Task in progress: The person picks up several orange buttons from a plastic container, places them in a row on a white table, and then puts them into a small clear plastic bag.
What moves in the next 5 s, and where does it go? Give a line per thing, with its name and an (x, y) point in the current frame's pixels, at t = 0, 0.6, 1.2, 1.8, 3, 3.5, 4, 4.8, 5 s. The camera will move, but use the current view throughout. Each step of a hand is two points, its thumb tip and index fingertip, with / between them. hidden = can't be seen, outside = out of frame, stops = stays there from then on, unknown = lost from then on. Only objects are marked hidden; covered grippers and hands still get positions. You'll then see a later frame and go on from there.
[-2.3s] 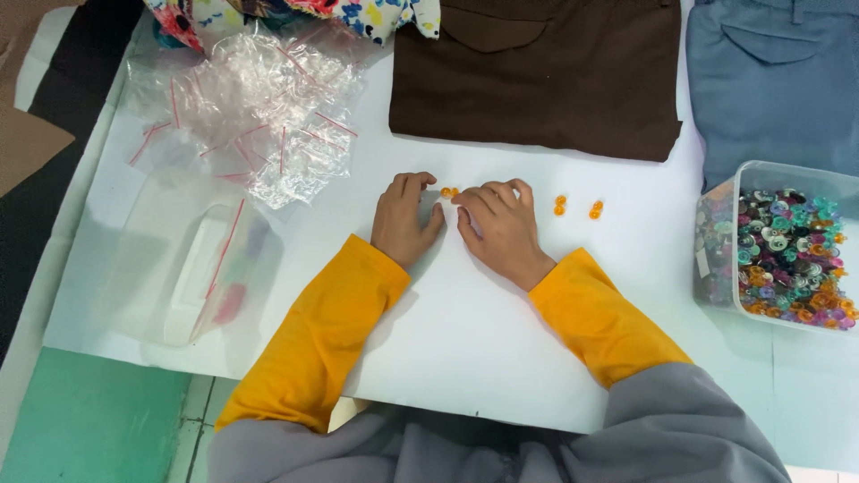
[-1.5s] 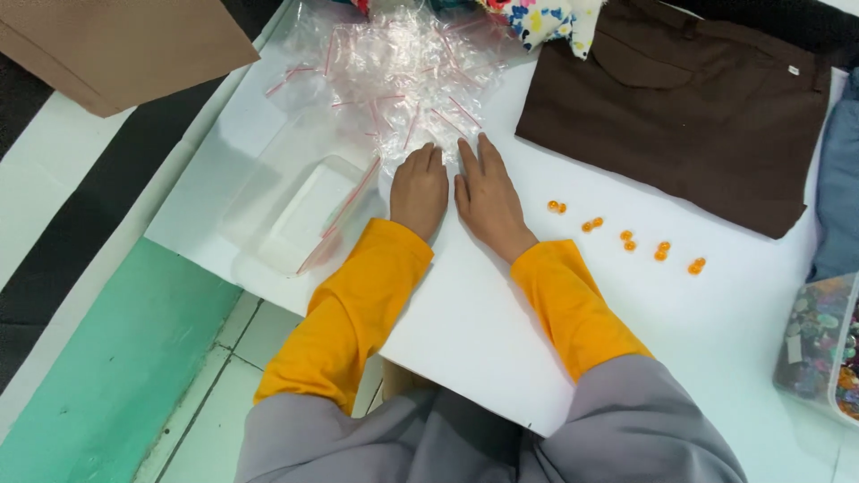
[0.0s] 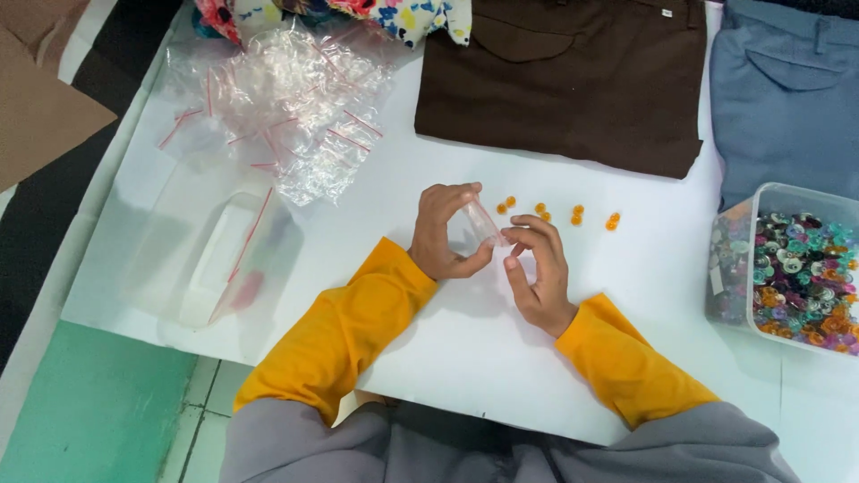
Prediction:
small clear zip bag: (485, 225) (497, 245) (500, 232) (491, 235) (435, 181) (459, 208) (432, 197) (465, 233) (475, 223)
pair of orange buttons: (470, 196) (470, 196) (470, 196) (470, 196) (476, 205) (458, 214) (440, 222) hidden hidden
left hand: (494, 241)/(472, 196) (499, 250)/(519, 203) (511, 246)/(509, 195) (500, 256)/(504, 198) (447, 195)/(450, 156) (477, 230)/(482, 179) (412, 160)/(455, 149) (476, 209)/(510, 220) (471, 191)/(515, 199)
right hand: (510, 256)/(506, 231) (509, 243)/(525, 233) (509, 241)/(516, 227) (502, 253)/(485, 242) (480, 211)/(469, 205) (472, 207)/(460, 197) (508, 217)/(496, 204) (497, 216)/(484, 202) (534, 194)/(521, 179)

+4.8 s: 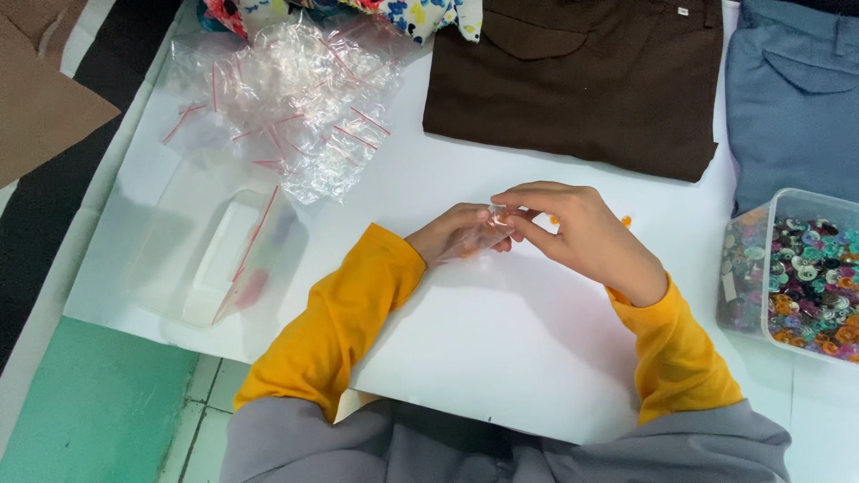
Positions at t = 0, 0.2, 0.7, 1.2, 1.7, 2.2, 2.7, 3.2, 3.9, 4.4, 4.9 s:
small clear zip bag: (475, 235) (483, 224) (481, 179) (532, 227) (528, 202) (523, 205) (553, 224) (527, 189) (556, 240) (536, 208) (583, 171)
pair of orange buttons: (554, 219) (554, 219) (561, 212) (569, 205) hidden hidden hidden hidden hidden hidden hidden
left hand: (486, 210)/(520, 222) (480, 191)/(525, 200) (467, 140)/(511, 148) (534, 203)/(566, 207) (510, 166)/(553, 171) (508, 170)/(549, 176) (546, 196)/(579, 203) (504, 153)/(551, 158) (550, 214)/(585, 219) (505, 179)/(556, 173) (559, 209)/(559, 185)
right hand: (509, 219)/(496, 204) (547, 196)/(534, 181) (548, 230)/(535, 220) (571, 211)/(561, 196) (608, 207)/(604, 190) (579, 210)/(576, 193) (589, 205)/(578, 187) (609, 229)/(615, 215) (586, 221)/(578, 209) (553, 225)/(565, 193) (579, 189)/(578, 195)

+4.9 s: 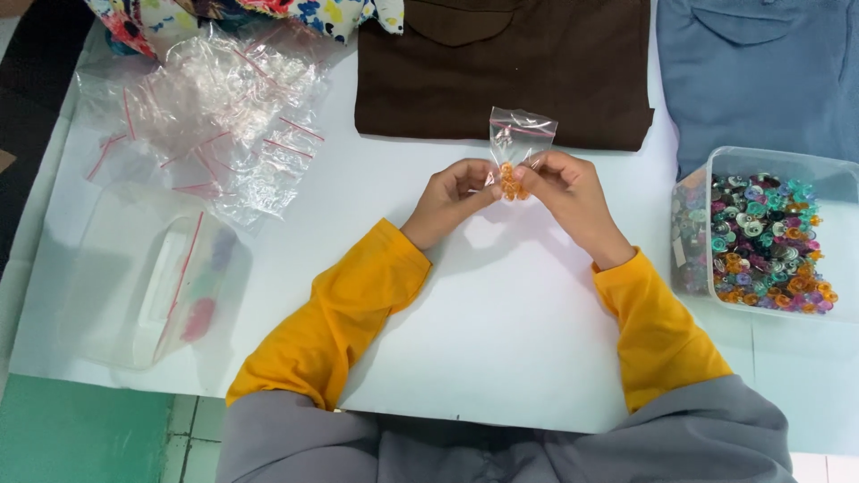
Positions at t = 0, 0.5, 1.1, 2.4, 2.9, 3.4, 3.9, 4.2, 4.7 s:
small clear zip bag: (518, 152) (526, 159) (523, 157) (521, 179) (519, 175) (512, 175) (524, 190) (528, 189) (529, 184)
left hand: (500, 193)/(499, 168) (499, 195)/(503, 185) (500, 189)/(500, 188) (513, 213)/(507, 201) (497, 193)/(492, 190) (494, 196)/(489, 197) (506, 199)/(507, 197) (513, 213)/(507, 200) (511, 215)/(511, 191)
right hand: (514, 171)/(515, 177) (509, 193)/(506, 184) (517, 191)/(509, 183) (520, 196)/(516, 174) (515, 190)/(514, 169) (510, 193)/(509, 174) (522, 205)/(518, 172) (522, 201)/(521, 169) (517, 200)/(511, 173)

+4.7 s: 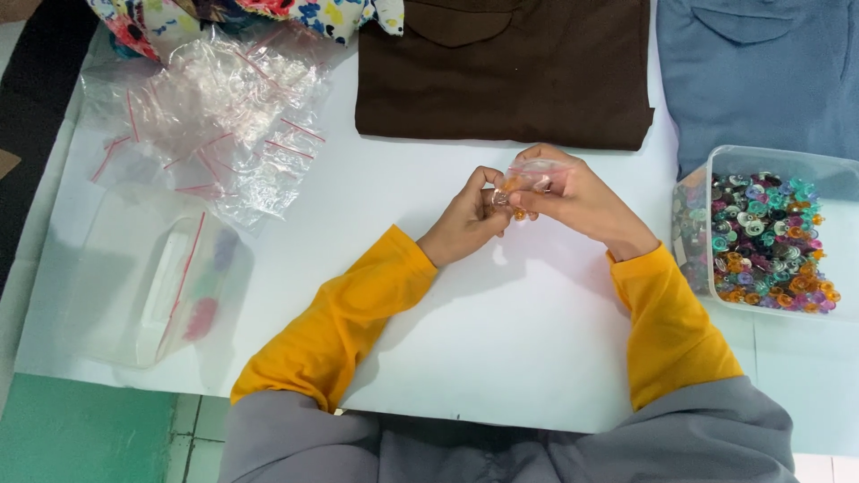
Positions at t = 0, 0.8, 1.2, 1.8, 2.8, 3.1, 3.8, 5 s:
small clear zip bag: (528, 184) (528, 174) (519, 180) (532, 178) (533, 164) (518, 157) (504, 159) (522, 164)
left hand: (510, 215)/(509, 191) (508, 212)/(502, 180) (505, 212)/(502, 181) (520, 208)/(515, 188) (512, 195)/(511, 177) (500, 184)/(503, 176) (507, 189)/(502, 179) (515, 204)/(507, 193)
right hand: (515, 200)/(509, 173) (514, 186)/(506, 165) (505, 194)/(506, 172) (513, 195)/(521, 153) (524, 177)/(522, 167) (529, 183)/(528, 173) (530, 190)/(527, 180) (521, 192)/(518, 184)

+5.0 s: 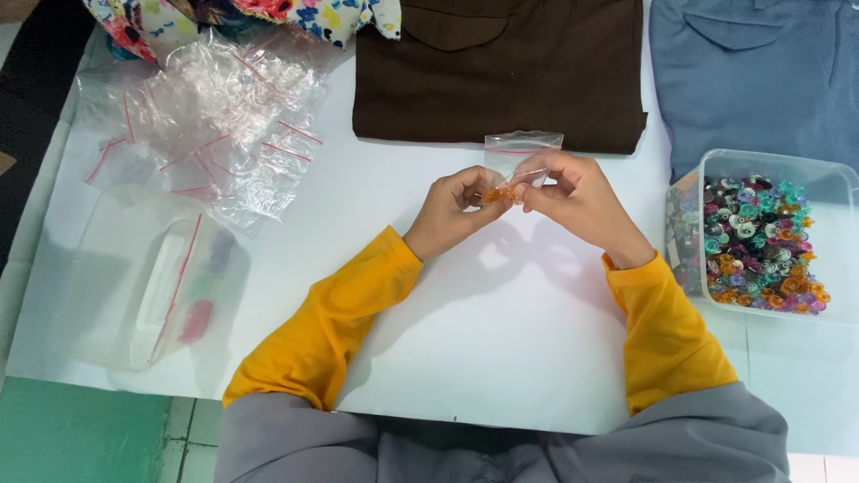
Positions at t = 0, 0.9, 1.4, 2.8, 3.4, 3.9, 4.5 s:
small clear zip bag: (517, 166) (515, 154) (520, 156) (519, 139) (511, 150) (503, 157) (513, 152)
left hand: (510, 206)/(503, 195) (505, 187)/(503, 175) (503, 191)/(501, 165) (504, 190)/(502, 168) (514, 211)/(513, 173) (513, 202)/(515, 183) (511, 197)/(511, 161)
right hand: (516, 193)/(513, 186) (510, 199)/(512, 171) (504, 198)/(510, 161) (532, 170)/(521, 165) (532, 172)/(528, 164) (527, 177)/(528, 157) (530, 177)/(529, 167)

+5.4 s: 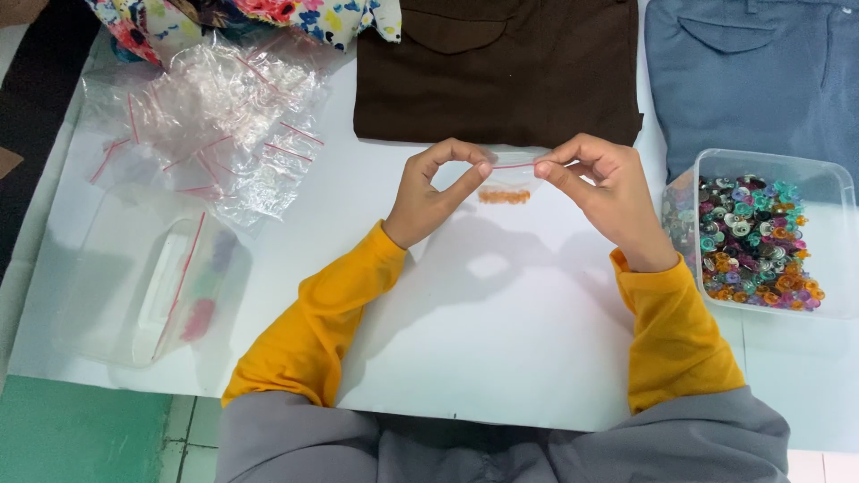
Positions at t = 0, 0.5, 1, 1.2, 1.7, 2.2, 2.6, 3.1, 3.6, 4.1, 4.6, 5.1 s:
small clear zip bag: (509, 177) (513, 173) (509, 193) (505, 207) (503, 200) (510, 191) (502, 198) (476, 210) (317, 248) (79, 250) (161, 246) (171, 259)
left hand: (488, 169)/(488, 165) (492, 169)/(487, 169) (504, 187)/(507, 185) (502, 183)/(505, 183) (501, 191)/(489, 190) (496, 180)/(495, 180) (501, 187)/(499, 186) (485, 205)/(479, 200) (311, 249)/(304, 253) (58, 248)/(63, 254) (153, 263)/(149, 257) (172, 300)/(168, 295)
right hand: (539, 168)/(541, 165) (528, 179)/(531, 165) (513, 188)/(513, 184) (514, 187)/(513, 182) (521, 185)/(521, 183) (530, 181)/(521, 176) (516, 187)/(512, 178) (488, 203)/(488, 196) (326, 250)/(313, 232) (76, 213)/(49, 218) (179, 215)/(169, 223) (205, 224)/(191, 227)

